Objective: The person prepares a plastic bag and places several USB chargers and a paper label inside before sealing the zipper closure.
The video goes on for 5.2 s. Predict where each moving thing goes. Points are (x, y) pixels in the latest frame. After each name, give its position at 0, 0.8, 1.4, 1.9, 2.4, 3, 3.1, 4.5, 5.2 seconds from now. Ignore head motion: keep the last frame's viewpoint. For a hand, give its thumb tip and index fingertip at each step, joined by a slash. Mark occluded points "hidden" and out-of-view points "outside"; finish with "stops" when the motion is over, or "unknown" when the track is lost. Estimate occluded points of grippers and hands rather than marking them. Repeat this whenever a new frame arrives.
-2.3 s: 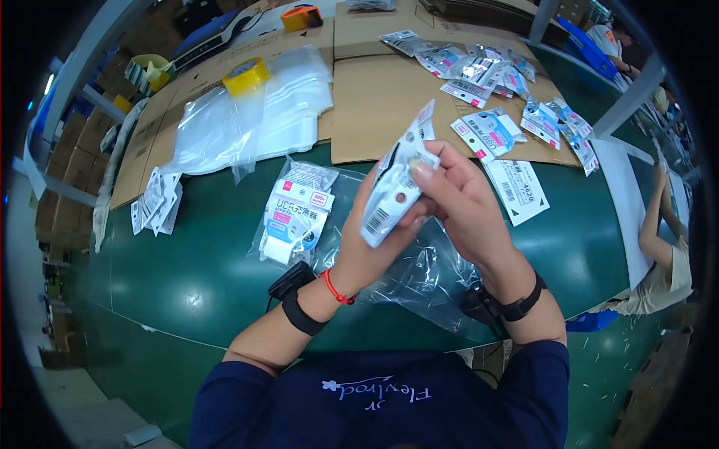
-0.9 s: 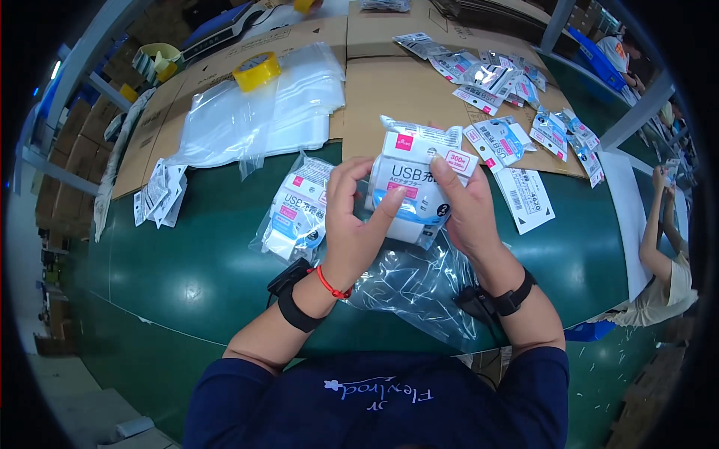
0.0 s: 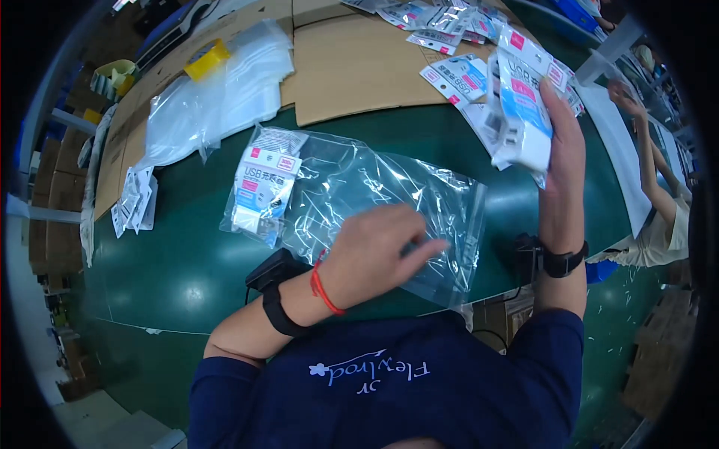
clear plastic zipper bag: (357, 208) (364, 203) (320, 219) (323, 227) (345, 218) (370, 216) (372, 215) (347, 201) (337, 195)
stack of USB charger packs: (522, 103) (478, 260) (370, 214) (347, 205) (328, 164) (332, 176) (332, 173) (241, 173) (248, 179)
stack of USB charger packs: (264, 189) (264, 189) (272, 204) (270, 209) hidden hidden hidden hidden hidden
stack of USB charger packs: (458, 79) (458, 79) (458, 79) (458, 79) (458, 79) (458, 79) (458, 79) (458, 79) (343, 132)
left hand: (429, 242)/(413, 234) (444, 228)/(440, 223) (447, 285)/(457, 267) (446, 322)/(449, 307) (453, 349)/(457, 336) (297, 177)/(284, 139) (296, 179)/(284, 140) (347, 209)/(326, 139) (377, 155)/(368, 126)
right hand: (539, 88)/(520, 77) (462, 233)/(447, 211) (343, 202)/(332, 187) (344, 207)/(344, 203) (327, 183)/(322, 184) (331, 177)/(323, 183) (329, 178)/(320, 183) (486, 176)/(479, 179) (411, 133)/(392, 65)

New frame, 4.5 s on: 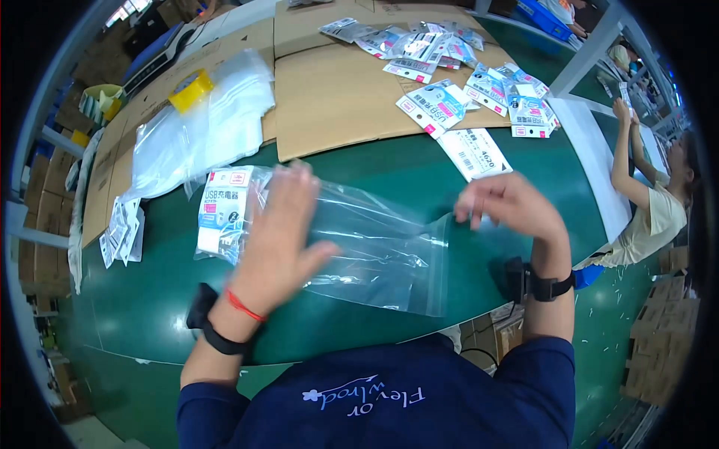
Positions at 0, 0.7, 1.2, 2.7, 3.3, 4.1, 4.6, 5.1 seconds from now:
clear plastic zipper bag: (331, 238) (317, 232) stops
stack of USB charger packs: (435, 107) (325, 166) (361, 193) (388, 182) (362, 187) (397, 173) (338, 215) (360, 218)
left hand: (332, 249)/(308, 181) (358, 197)/(349, 167) (366, 208)/(366, 191) (356, 212)/(367, 196) (322, 196)/(345, 185) (346, 194)/(334, 165) (306, 181)/(331, 162) (337, 197)/(340, 165)
right hand: (465, 208)/(458, 211) (390, 179)/(371, 112) (495, 79)/(515, 76) (410, 95)/(384, 91) (401, 127)/(400, 121) (404, 169)/(384, 154) (372, 261)/(336, 249) (448, 124)/(458, 105)

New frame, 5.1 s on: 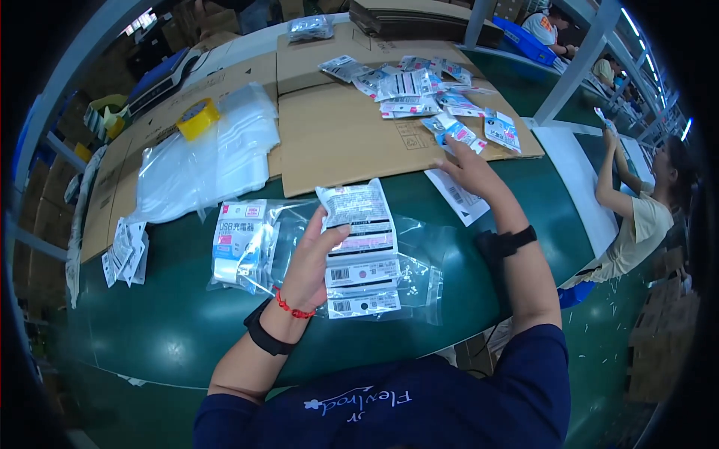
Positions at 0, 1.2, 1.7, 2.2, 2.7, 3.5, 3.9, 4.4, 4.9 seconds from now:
clear plastic zipper bag: (326, 256) (326, 256) (326, 256) (326, 256) (319, 260) (326, 264) (319, 266) (311, 271) (304, 274)
stack of USB charger packs: (359, 247) (333, 249) (326, 259) (368, 279) (469, 283) (442, 284) (401, 284) (358, 300) (307, 293)
left hand: (345, 227)/(347, 199) (322, 227)/(327, 194) (314, 218)/(316, 186) (348, 260)/(342, 213) (399, 291)/(390, 274) (401, 288)/(399, 283) (400, 309)/(397, 302) (407, 350)/(414, 356) (409, 345)/(421, 358)
right hand: (441, 159)/(450, 140) (416, 173)/(410, 137) (373, 299)/(336, 279) (402, 264)/(392, 236) (496, 267)/(482, 245) (445, 281)/(438, 264) (406, 279)/(397, 265) (369, 286)/(358, 272) (339, 279)/(339, 273)

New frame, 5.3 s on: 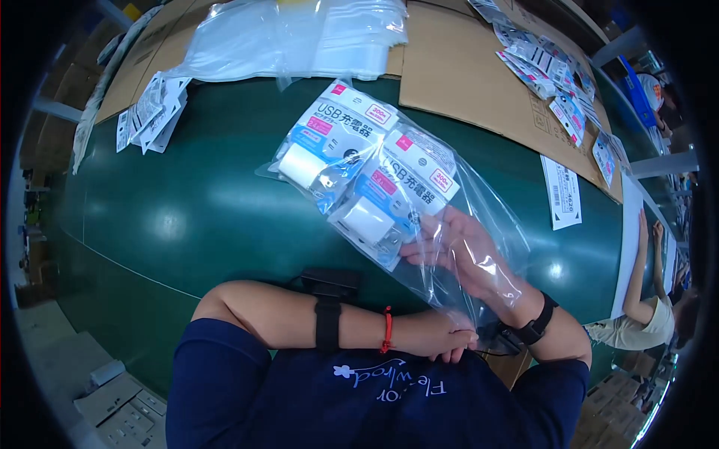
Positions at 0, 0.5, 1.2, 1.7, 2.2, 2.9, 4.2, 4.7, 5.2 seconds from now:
clear plastic zipper bag: (395, 196) (433, 213) (433, 213) (433, 213) (433, 213) (433, 213) (432, 207) (433, 210) (442, 211)
stack of USB charger packs: (393, 196) (413, 184) stops
stack of USB charger packs: hidden (547, 73) (528, 82) (565, 81) (569, 174) (626, 273) (545, 316) (551, 290) (536, 277)
left hand: (478, 335)/(469, 349) (479, 354)/(473, 352) (485, 366)/(495, 354) (525, 210)/(528, 206) (521, 153)/(520, 137) (583, 259)/(594, 232) (491, 283)/(486, 269) (494, 275)/(490, 265) (509, 286)/(510, 280)
right hand: (427, 219)/(413, 216) (534, 262)/(519, 259) (530, 115)/(529, 84) (548, 98)/(555, 74) (567, 251)/(572, 230) (621, 259)/(628, 215) (541, 307)/(528, 271) (550, 275)/(538, 247) (529, 263)/(515, 238)

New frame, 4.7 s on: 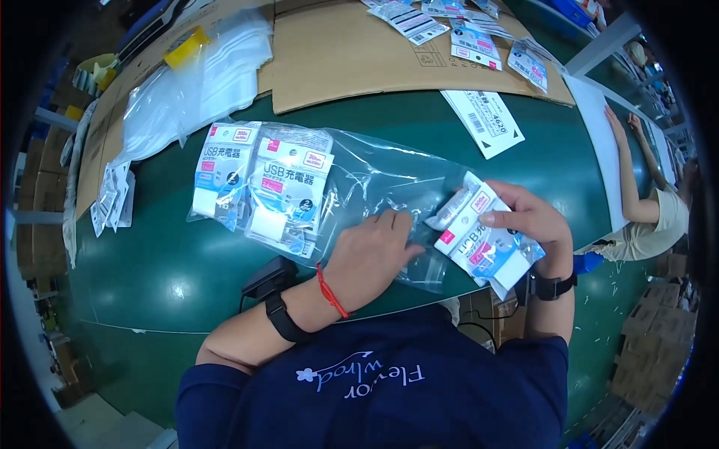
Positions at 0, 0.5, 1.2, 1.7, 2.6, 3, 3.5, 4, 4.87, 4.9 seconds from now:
clear plastic zipper bag: (331, 200) (322, 201) (299, 204) (293, 204) (292, 212) (299, 201) (352, 190) (362, 188) (361, 196) (362, 198)
stack of USB charger packs: (225, 172) (225, 172) (217, 180) (221, 184) (216, 198) (214, 193) (244, 154) (252, 145) (244, 151) (244, 154)
stack of USB charger packs: (289, 189) (289, 189) (269, 202) (251, 214) hidden hidden hidden hidden hidden hidden
stack of USB charger packs: (485, 236) (456, 227) (380, 225) (326, 215) (276, 213) (274, 203) (317, 176) (326, 167) (327, 171) (327, 173)
white paper barcode label: (484, 121) (484, 121) (484, 121) (484, 121) (484, 121) (484, 121) (484, 121) (483, 112) (495, 85) (496, 81)
left hand: (414, 242)/(403, 233) (418, 250)/(410, 243) (411, 281)/(413, 269) (412, 300)/(413, 288) (419, 317)/(419, 303) (376, 289)/(369, 224) (333, 212)/(316, 147) (346, 205)/(332, 135) (348, 212)/(324, 128) (348, 212)/(328, 129)
right hand: (486, 219)/(467, 192) (446, 215)/(429, 193) (381, 216)/(357, 191) (350, 198)/(349, 186) (302, 205)/(307, 213) (324, 211)/(315, 203) (542, 288)/(493, 269) (513, 115)/(520, 112) (541, 95)/(523, 88) (545, 94)/(526, 82)

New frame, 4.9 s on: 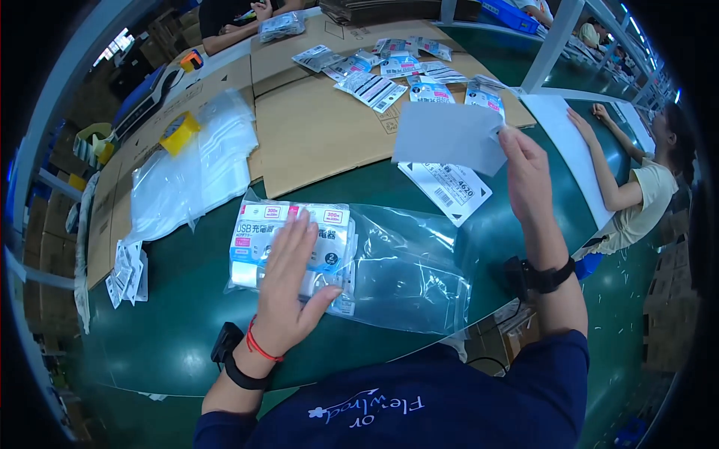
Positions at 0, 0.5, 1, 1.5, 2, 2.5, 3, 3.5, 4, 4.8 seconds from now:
clear plastic zipper bag: (351, 267) (346, 273) (346, 273) (346, 273) (305, 273) (268, 289) (261, 292) (265, 292) stops
stack of USB charger packs: (253, 245) (251, 251) (251, 251) (251, 251) (232, 269) (230, 275) stops
stack of USB charger packs: (320, 253) (316, 255) (312, 257) (312, 257) (289, 264) (272, 280) (276, 306) (282, 311) (283, 312) (289, 312)
white paper barcode label: (449, 137) (357, 221) (460, 253) (457, 272) (385, 256) (391, 258) (340, 243) (338, 243) (325, 240) (312, 241)
left hand: (339, 284)/(315, 225) (315, 233)/(326, 210) (255, 227)/(268, 201) (193, 256)/(195, 234) (200, 270)/(199, 255) (210, 278)/(207, 263) (212, 280)/(208, 265) (219, 279)/(220, 262) (215, 279)/(221, 262) (218, 277)/(226, 260)
right hand: (487, 146)/(471, 136) (417, 253)/(407, 226) (497, 250)/(496, 243) (485, 277)/(484, 280) (400, 268)/(398, 268) (402, 277)/(399, 273) (352, 265)/(353, 268) (346, 260)/(349, 267) (344, 257)/(344, 259) (334, 263)/(335, 258)

